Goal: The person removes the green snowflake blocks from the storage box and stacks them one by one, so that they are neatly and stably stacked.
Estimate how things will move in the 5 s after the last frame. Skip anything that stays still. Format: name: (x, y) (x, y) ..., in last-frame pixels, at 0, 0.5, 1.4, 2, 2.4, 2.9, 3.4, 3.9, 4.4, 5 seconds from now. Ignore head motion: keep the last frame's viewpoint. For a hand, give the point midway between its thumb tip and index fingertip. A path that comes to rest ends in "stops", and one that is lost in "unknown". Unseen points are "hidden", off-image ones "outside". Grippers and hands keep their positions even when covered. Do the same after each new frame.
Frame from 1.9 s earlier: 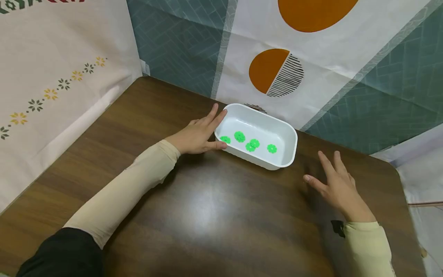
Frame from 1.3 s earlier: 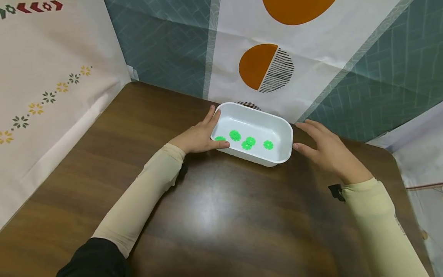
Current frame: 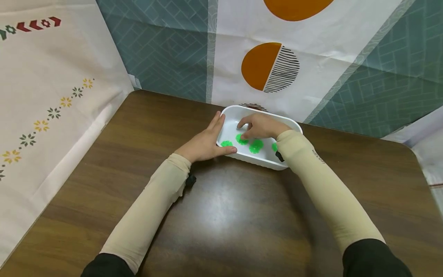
green snowflake block: (241, 138) (240, 137) (248, 117) (262, 105) (272, 104) (293, 101) (321, 113) (343, 128) (335, 141) (334, 146)
right hand: (238, 133) (238, 138) (242, 120) (258, 104) (268, 102) (289, 99) (317, 111) (338, 126) (335, 139) (334, 143)

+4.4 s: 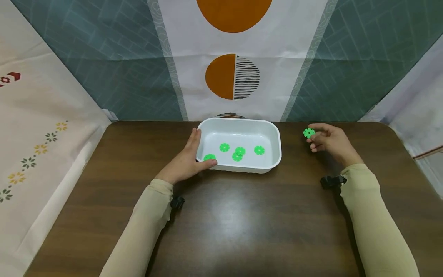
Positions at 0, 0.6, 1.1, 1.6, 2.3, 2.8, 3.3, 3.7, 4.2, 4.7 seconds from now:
right hand: (309, 131) (310, 135) (309, 137) (310, 135) (301, 125) (268, 106) (227, 111) (218, 133) (221, 145) (225, 144)

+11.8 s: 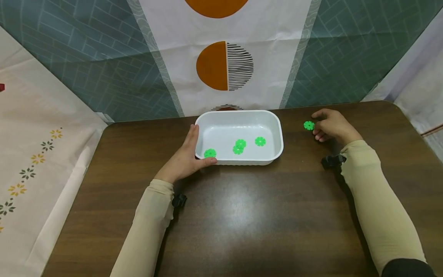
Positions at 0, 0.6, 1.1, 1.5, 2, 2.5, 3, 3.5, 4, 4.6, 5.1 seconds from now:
green snowflake block: (210, 153) (210, 153) (210, 153) (210, 153) (210, 153) (210, 153) (210, 153) (208, 153) (210, 153) (208, 151) (210, 143)
right hand: (312, 121) (307, 123) (306, 128) (307, 128) (274, 110) (208, 123) (201, 155) (205, 155) (207, 153) (207, 154) (207, 148)

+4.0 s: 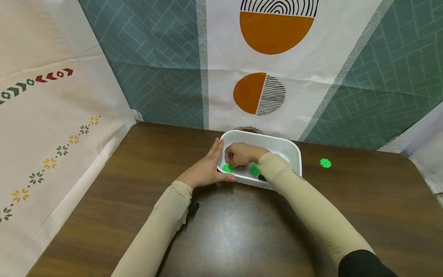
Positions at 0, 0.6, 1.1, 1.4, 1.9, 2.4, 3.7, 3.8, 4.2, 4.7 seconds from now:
green snowflake block: (228, 168) (226, 165) (230, 158) (234, 152) (246, 142) (257, 139) (309, 142) (312, 143) (320, 146) (329, 151)
right hand: (228, 166) (227, 167) (229, 161) (233, 154) (242, 142) (254, 139) (306, 141) (309, 141) (318, 144) (327, 151)

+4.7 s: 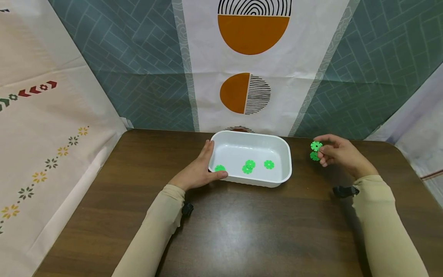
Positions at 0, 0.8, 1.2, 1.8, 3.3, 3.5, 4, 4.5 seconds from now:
green snowflake block: (316, 145) (317, 153) stops
right hand: (314, 145) (317, 151) (316, 152) (315, 153) (317, 147) (311, 140) (278, 131) (244, 130)

